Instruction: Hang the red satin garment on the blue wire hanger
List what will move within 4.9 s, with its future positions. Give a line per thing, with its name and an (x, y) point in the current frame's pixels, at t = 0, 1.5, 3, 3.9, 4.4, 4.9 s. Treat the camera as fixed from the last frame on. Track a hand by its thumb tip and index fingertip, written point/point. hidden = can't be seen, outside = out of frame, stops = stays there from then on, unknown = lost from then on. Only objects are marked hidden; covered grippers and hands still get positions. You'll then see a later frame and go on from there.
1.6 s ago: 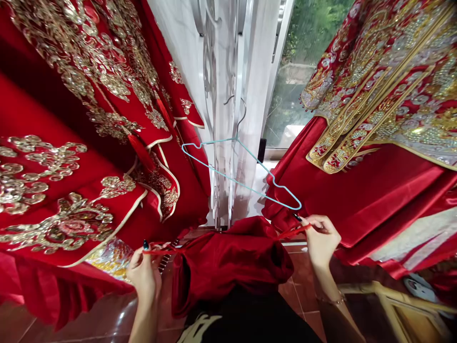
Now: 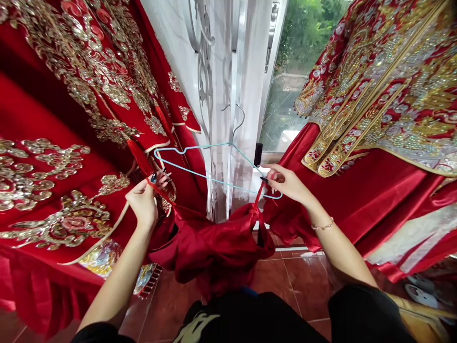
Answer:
red satin dress: (214, 248) (212, 243) (217, 247) (227, 245) (223, 244) (221, 244)
left hand: (156, 174)/(158, 175) (161, 170)/(169, 170) (182, 172)/(195, 158) (190, 266)/(193, 263) (183, 250)/(183, 247) (179, 246)/(177, 249)
right hand: (264, 182)/(258, 170) (273, 167)/(270, 169) (271, 180)/(268, 180) (281, 233)/(275, 236) (279, 239)/(282, 237) (280, 211)/(282, 209)

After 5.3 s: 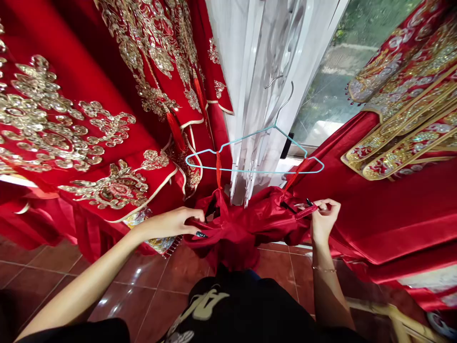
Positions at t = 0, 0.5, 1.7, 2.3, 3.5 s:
red satin dress: (239, 229) (239, 227) (249, 220) (241, 217) (248, 217)
left hand: (200, 230)/(199, 228) (185, 203)/(185, 200) (183, 182)/(169, 181) (187, 175)/(173, 176) (211, 174)/(215, 160)
right hand: (309, 203)/(322, 203) (308, 212)/(329, 207) (334, 162)/(384, 138) (303, 165)/(302, 161) (322, 180)/(325, 165)

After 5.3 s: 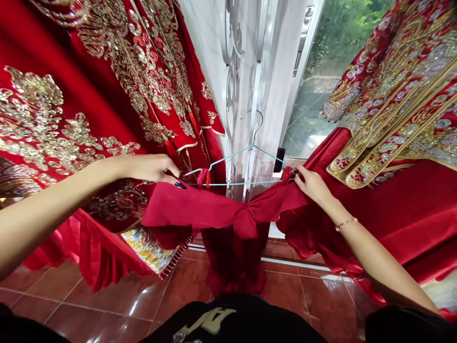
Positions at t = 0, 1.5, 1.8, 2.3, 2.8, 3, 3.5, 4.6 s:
red satin dress: (234, 224) (245, 223) (242, 219) (236, 217) (236, 217) (236, 217) (238, 221) (235, 221)
right hand: (295, 177)/(290, 169) (306, 160)/(301, 147) (298, 151)/(292, 136) (308, 175)/(312, 153) (284, 235)/(279, 233) (263, 232)/(252, 234) (274, 178)/(287, 157) (295, 171)/(292, 167)

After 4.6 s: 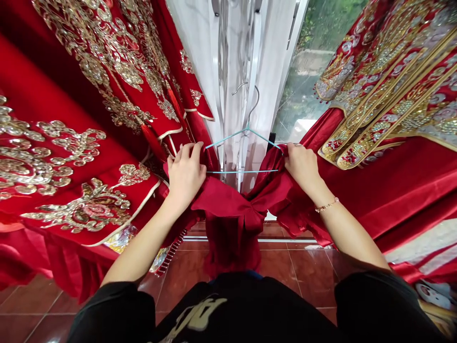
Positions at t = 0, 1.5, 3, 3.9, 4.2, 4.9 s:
red satin dress: (233, 212) (241, 218) (252, 239) (250, 250) (255, 251) (244, 253)
blue wire hanger: (244, 152) (247, 158) (267, 150) (243, 154) stops
left hand: (198, 164)/(204, 143) (199, 164)/(206, 146) (209, 176)/(208, 179) (195, 227)/(202, 226) (195, 231)/(203, 227) (200, 247)/(196, 251)

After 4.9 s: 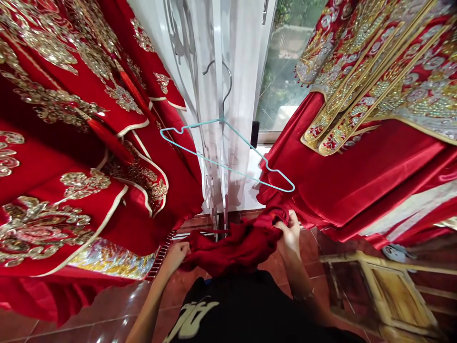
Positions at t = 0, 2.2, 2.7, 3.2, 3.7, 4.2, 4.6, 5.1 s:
right hand: (275, 222)/(284, 221) (275, 229)/(283, 225) (271, 234)/(275, 228) (263, 237)/(267, 231) (253, 238)/(258, 230) (257, 240)/(262, 230) (275, 233)/(275, 224) (238, 240)/(233, 239)

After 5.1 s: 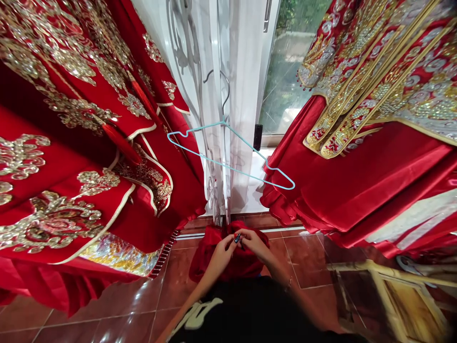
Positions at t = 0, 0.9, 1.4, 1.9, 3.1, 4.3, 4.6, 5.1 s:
red satin dress: (228, 253) (231, 247) (221, 237) (219, 229) (214, 231) (222, 228) (223, 227) (221, 231)
left hand: (242, 240)/(242, 241) (173, 232)/(165, 217) (152, 192)/(120, 170) (151, 189)/(115, 160) (179, 164)/(187, 133) (173, 237)/(165, 245) (157, 227)/(154, 231) (157, 228)/(154, 231)
right hand: (238, 241)/(233, 239) (290, 218)/(293, 203) (307, 178)/(310, 166) (273, 159)/(274, 146) (272, 154)/(271, 158) (277, 200)/(276, 200) (273, 205)/(273, 202) (271, 213)/(268, 209)

